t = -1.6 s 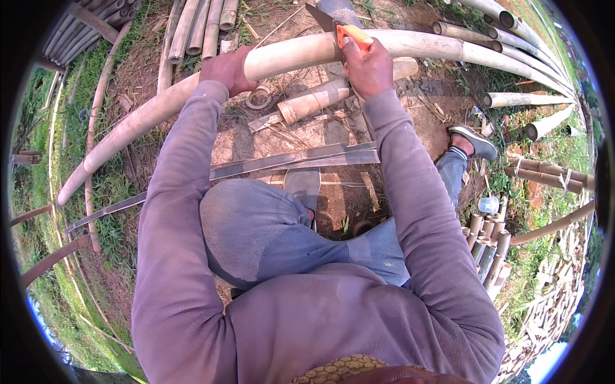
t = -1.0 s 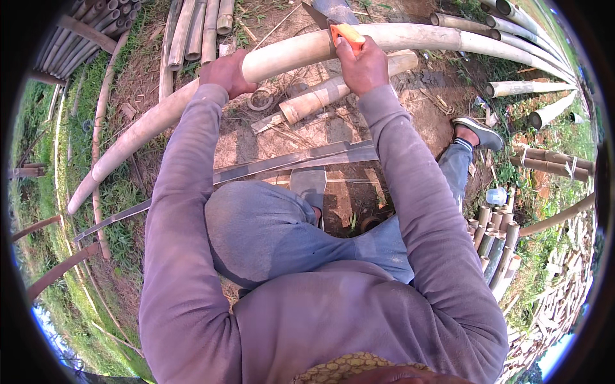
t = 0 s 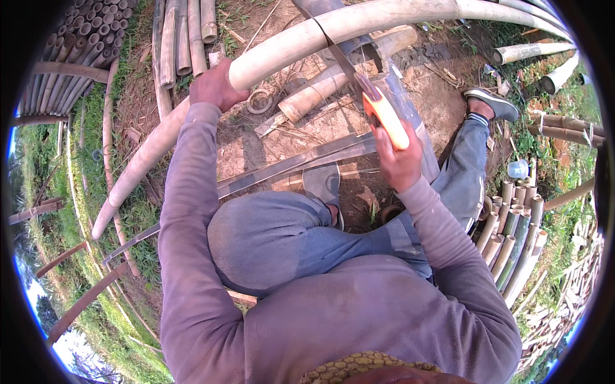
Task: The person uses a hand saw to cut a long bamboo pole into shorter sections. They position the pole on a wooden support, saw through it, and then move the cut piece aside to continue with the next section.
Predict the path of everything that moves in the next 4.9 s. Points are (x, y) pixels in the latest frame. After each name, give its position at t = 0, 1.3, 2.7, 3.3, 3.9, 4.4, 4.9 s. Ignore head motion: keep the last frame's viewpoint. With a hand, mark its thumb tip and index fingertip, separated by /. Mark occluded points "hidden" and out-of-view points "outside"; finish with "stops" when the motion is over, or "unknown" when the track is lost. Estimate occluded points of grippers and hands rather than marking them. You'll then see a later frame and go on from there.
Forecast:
hand saw with orange handle: (354, 75) (313, 29) (364, 135) (347, 114) (340, 113) (318, 100) (318, 100)
short bamboo section: (178, 120) (204, 95) (195, 100) (199, 96) (213, 151) (232, 173) (245, 111)
long bamboo pole: (452, 8) (390, 11) (338, 20) (344, 22) (462, 11) stops
left hand: (246, 92)/(232, 70) (241, 93)/(229, 70) (241, 94)/(225, 70) (238, 97)/(222, 73) (271, 152)/(259, 111) (155, 197)/(164, 190) (226, 96)/(231, 93)
right hand: (375, 129)/(383, 122) (329, 60)/(344, 57) (384, 202)/(398, 181) (366, 163)/(379, 149) (377, 161)/(409, 119) (450, 150)/(448, 104) (471, 208)/(477, 171)

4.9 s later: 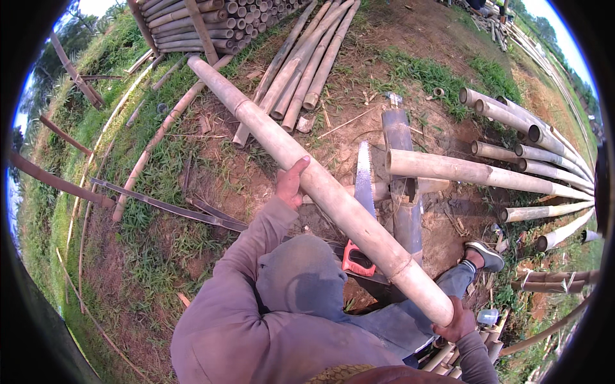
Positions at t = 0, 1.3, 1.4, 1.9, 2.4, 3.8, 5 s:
short bamboo section: (312, 178) (320, 99) (307, 94) (258, 89) (261, 85) (282, 69) (282, 69)
left hand: (306, 159)/(306, 159) (305, 167)/(303, 156) (301, 177)/(298, 169) (222, 137)/(227, 138) (239, 140)/(226, 146) (241, 120)/(249, 124) (369, 181)/(387, 149)
right hand: (432, 327)/(448, 301) (325, 169)/(317, 172) (305, 150)/(299, 155) (333, 234)/(340, 216) (343, 259)/(349, 241) (385, 275)/(390, 260) (408, 281)/(419, 273)

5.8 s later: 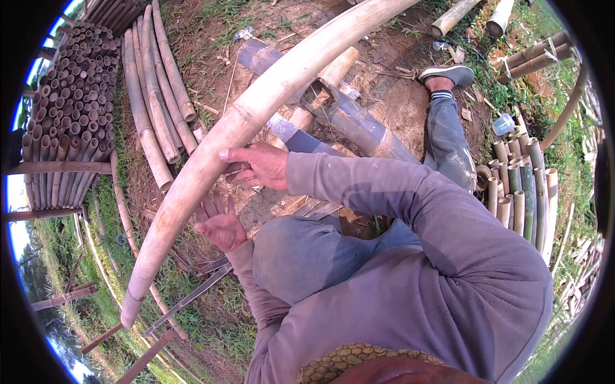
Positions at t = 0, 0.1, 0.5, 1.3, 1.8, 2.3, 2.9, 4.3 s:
long bamboo pole: (303, 65) (299, 73) (294, 84) (303, 102) stops
long flat bamboo measuring strip: (216, 276) (216, 276) (216, 276) (216, 276) (236, 246) (213, 277) (184, 342) (205, 265)
left hand: (190, 222)/(193, 195) (155, 228)/(162, 204) (146, 256)/(154, 247) (282, 247)/(272, 242) (277, 236)/(269, 228) (257, 231)/(252, 220) (262, 262)/(251, 258) (264, 210)/(247, 208)
right hand: (222, 155)/(223, 156) (239, 204)/(241, 192) (376, 193)/(369, 174) (364, 211)/(358, 197) (363, 204)/(357, 190) (363, 198)/(352, 184) (334, 190)/(322, 183) (354, 113)/(338, 93)

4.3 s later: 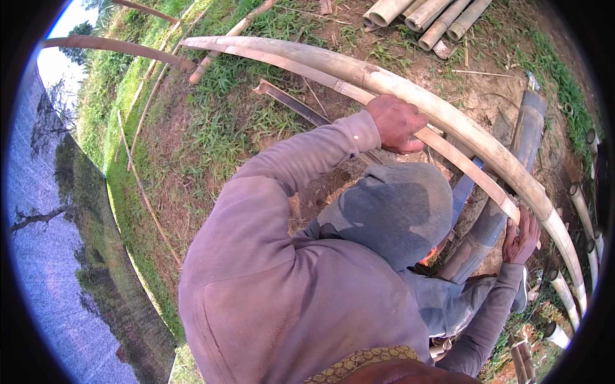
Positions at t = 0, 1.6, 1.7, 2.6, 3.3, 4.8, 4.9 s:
hand saw with orange handle: (461, 192) (458, 195) (461, 191) (464, 232) (510, 244) (507, 230) (503, 234)
long bamboo pole: (490, 149) (490, 149) (490, 149) (538, 201) (521, 178) stops
long flat bamboo measuring strip: (360, 95) (422, 98) (424, 97) (420, 96) (388, 84) (398, 86) (399, 90)
left hand: (417, 145)/(413, 125) (465, 147)/(485, 127) (466, 150)/(487, 130) (447, 131)/(471, 110) (405, 106)/(428, 84) (401, 105)/(424, 80) (401, 105)/(423, 79)
right hand: (510, 217)/(523, 199) (412, 240)/(418, 231) (412, 240)/(417, 231) (422, 276)/(439, 266) (474, 288)/(476, 283) (476, 265)/(490, 262) (475, 264)/(490, 261)

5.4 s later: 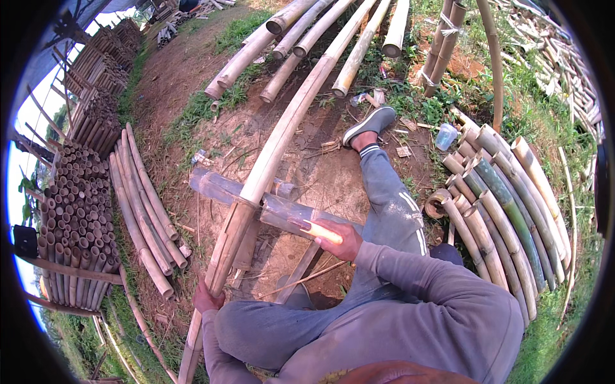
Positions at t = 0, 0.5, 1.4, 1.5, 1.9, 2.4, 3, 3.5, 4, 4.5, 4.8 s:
hand saw with orange handle: (283, 217) (285, 217) (275, 209) (276, 208) (278, 212) (285, 214) (300, 219) (300, 220) (254, 201) (268, 178) (319, 203)
long bamboo pole: (254, 190) (254, 188) (248, 199) (253, 194) (256, 187) (255, 190) (256, 192) (256, 189) (255, 186) (265, 170) (262, 173)
long flat bamboo measuring strip: (207, 298) (207, 295) (216, 356) stops
left hand: (222, 295)/(201, 279) (221, 293)/(201, 277) (242, 237)/(229, 228) (246, 213)/(231, 208) (249, 197)/(238, 205) (250, 198)/(236, 204) (251, 199)/(239, 207) (251, 202)/(233, 204) (244, 246)/(220, 231) (250, 230)/(234, 219) (249, 233)/(234, 223)
right hand: (316, 243)/(313, 221) (317, 239)/(313, 219) (322, 233)/(317, 214) (323, 232)/(318, 214) (322, 237)/(319, 216) (332, 235)/(328, 216) (348, 242)/(344, 223) (347, 248)/(344, 227) (285, 217)/(283, 197) (300, 192)/(296, 175) (367, 230)/(363, 208)

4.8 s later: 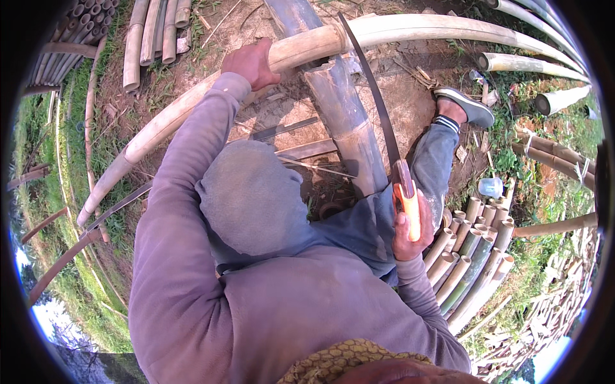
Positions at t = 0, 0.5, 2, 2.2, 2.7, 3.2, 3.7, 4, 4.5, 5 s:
hand saw with orange handle: (386, 130) (381, 108) (358, 20) (380, 105) (372, 67) (361, 35) (356, 20) (384, 122) (354, 27) (395, 128)
right hand: (400, 206)/(417, 184) (399, 182)/(415, 160) (374, 58)/(386, 42) (397, 171)/(413, 149) (389, 122)/(402, 103) (381, 82)/(394, 64) (370, 48)/(381, 35) (397, 190)/(412, 165) (371, 62)/(381, 55) (419, 201)/(423, 190)

